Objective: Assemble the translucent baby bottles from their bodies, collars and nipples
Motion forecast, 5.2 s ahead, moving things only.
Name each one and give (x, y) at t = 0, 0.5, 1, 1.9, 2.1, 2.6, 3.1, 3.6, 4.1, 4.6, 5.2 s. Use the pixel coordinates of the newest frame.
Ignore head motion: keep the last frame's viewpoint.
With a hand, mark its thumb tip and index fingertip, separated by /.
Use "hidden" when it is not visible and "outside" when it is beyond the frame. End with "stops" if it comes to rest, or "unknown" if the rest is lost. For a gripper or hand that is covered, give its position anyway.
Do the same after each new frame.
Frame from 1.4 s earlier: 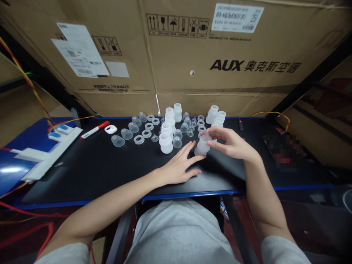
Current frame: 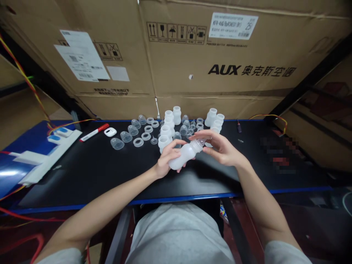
translucent bottle body: (181, 157) (179, 158) (180, 159) (180, 158) (181, 159) (191, 164) (193, 171) (190, 156) (189, 149) stops
translucent collar with nipple: (196, 146) (197, 147) (198, 150) (197, 150) (196, 151) (195, 156) (198, 166) (194, 150) (193, 140) (190, 141) (190, 143)
clear dome cap: (176, 145) (176, 145) (176, 145) (176, 145) (176, 145) (176, 145) (180, 146) (205, 125) (192, 136) (189, 137) (190, 139)
left hand: (181, 154)/(185, 145) (180, 152)/(186, 146) (181, 154)/(188, 148) (182, 154)/(187, 147) (187, 158)/(188, 149) (197, 173)/(196, 157) (198, 184)/(200, 165) (196, 164)/(194, 150) (193, 155)/(192, 145) (189, 154)/(191, 144) (189, 154)/(192, 145)
right hand: (202, 150)/(194, 135) (201, 159)/(198, 124) (203, 162)/(197, 129) (199, 159)/(195, 135) (196, 154)/(193, 135) (196, 144)/(193, 135) (180, 150)/(177, 143) (206, 128)/(208, 121) (194, 140)/(193, 131) (192, 142)/(190, 128) (188, 142)/(188, 133)

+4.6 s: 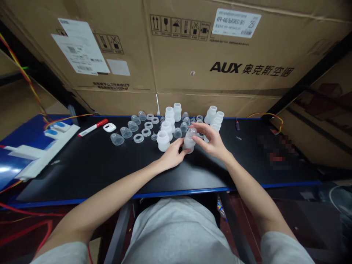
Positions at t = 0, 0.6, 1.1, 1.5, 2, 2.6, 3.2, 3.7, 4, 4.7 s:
translucent bottle body: (188, 145) (188, 146) (191, 145) (173, 137) (176, 148) (219, 130) (232, 120) (236, 121) (238, 118) (238, 118)
translucent collar with nipple: (190, 138) (190, 139) (195, 139) (192, 139) (194, 149) (234, 118) (237, 113) (241, 114) (243, 112) (243, 112)
clear dome cap: (191, 133) (192, 135) (197, 135) (198, 140) (200, 150) (245, 112) (240, 109) (244, 110) stops
left hand: (190, 150)/(191, 140) (189, 150)/(192, 141) (193, 151)/(192, 143) (171, 133)/(168, 131) (174, 145)/(171, 140) (196, 166)/(200, 145) (195, 169)/(199, 155) (195, 169)/(199, 155) (195, 169)/(199, 154) (193, 163)/(197, 154)
right hand: (193, 138)/(191, 125) (189, 138)/(189, 129) (191, 136)/(196, 130) (190, 152)/(191, 135) (190, 159)/(188, 145) (235, 120)/(227, 113) (234, 114)/(240, 110) (237, 115)/(251, 108) (229, 114)/(228, 115) (216, 134)/(219, 124)

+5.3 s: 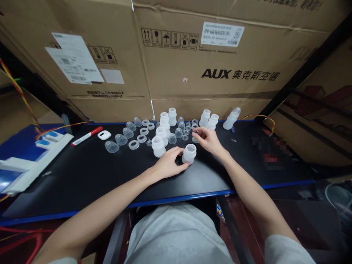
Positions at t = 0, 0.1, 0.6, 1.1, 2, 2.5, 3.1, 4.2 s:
translucent bottle body: (189, 155) (190, 155) (181, 145) (176, 138) stops
translucent collar ring: (195, 139) (195, 139) (196, 139) (196, 139) (184, 151) (183, 151) (183, 151) (181, 147)
clear silicone nipple: (185, 137) (185, 137) (185, 137) (185, 137) (188, 143) (189, 144) (191, 136) (179, 145)
left hand: (189, 163)/(187, 154) (189, 164)/(188, 155) (181, 154)/(178, 147) (182, 154)/(173, 133) (185, 156)/(184, 145) (186, 156)/(182, 144) (185, 155)/(182, 144) (184, 152)/(182, 141)
right hand: (191, 134)/(191, 133) (188, 136)/(189, 133) (186, 141)/(188, 141) (196, 143)/(192, 134) (190, 150)/(181, 141) (190, 149)/(190, 143) (189, 139)/(193, 135) (190, 149)/(181, 150)

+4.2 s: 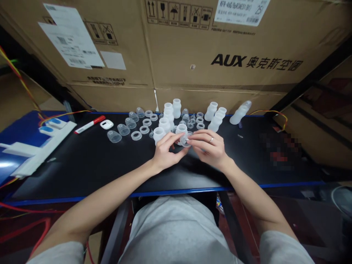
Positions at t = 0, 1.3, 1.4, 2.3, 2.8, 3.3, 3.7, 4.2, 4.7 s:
right hand: (195, 143)/(186, 143) (186, 143)/(185, 138) (185, 144)/(185, 138) (184, 143)/(185, 138) (185, 142)/(186, 138) (186, 142)/(188, 140) (185, 141)/(187, 139) (184, 139)/(185, 135) (188, 140)/(186, 136)

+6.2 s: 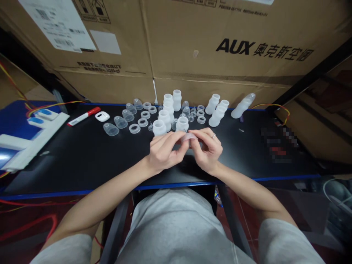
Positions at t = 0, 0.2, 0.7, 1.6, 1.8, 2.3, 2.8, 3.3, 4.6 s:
translucent bottle body: (182, 125) (182, 125) (182, 125) (182, 125) (182, 125) (182, 125) (182, 125) (182, 125) (195, 131)
translucent collar ring: (189, 136) (186, 135) (190, 149) (197, 147) (198, 149) (203, 155) (191, 140) (165, 123) (176, 127)
clear silicone nipple: hidden (187, 130) (189, 143) (195, 142) (195, 144) (200, 148) (190, 135) (165, 118) (168, 128)
left hand: (187, 138)/(188, 136) (184, 138)/(186, 133) (186, 148)/(187, 143) (193, 153)/(204, 144) (195, 155)/(207, 149) (198, 163)/(206, 152) (190, 143)/(189, 135) (172, 121)/(167, 113) (179, 127)/(178, 118)
right hand: (191, 137)/(187, 132) (191, 138)/(186, 128) (190, 146)/(191, 141) (195, 140)/(196, 139) (193, 143)/(199, 143) (196, 152)/(206, 150) (190, 138)/(193, 136) (184, 133)/(190, 116) (189, 136)/(191, 129)

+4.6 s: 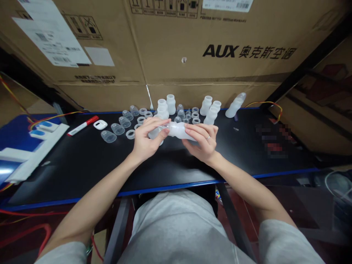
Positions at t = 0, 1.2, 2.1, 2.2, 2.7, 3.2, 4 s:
translucent bottle body: (186, 132) (187, 134) (182, 162) (182, 166) (184, 154) (184, 147) (185, 143)
translucent collar ring: (168, 130) (168, 131) (184, 160) (186, 163) (187, 148) (188, 140) (188, 135)
clear silicone nipple: (159, 131) (159, 132) (184, 157) (187, 161) (188, 146) (189, 136) (190, 129)
clear dome cap: hidden hidden (177, 121) (177, 121) (176, 130) (191, 118) (189, 129)
left hand: (170, 130)/(170, 121) (173, 133)/(168, 128) (183, 167)/(189, 151) (186, 170)/(193, 155) (188, 159)/(190, 141) (190, 153)/(187, 144) (190, 150)/(185, 145)
right hand: (182, 137)/(183, 131) (178, 143)/(186, 125) (183, 127)/(181, 125) (181, 131)/(178, 124) (176, 134)/(174, 129) (195, 114)/(196, 111) (189, 134)/(188, 127)

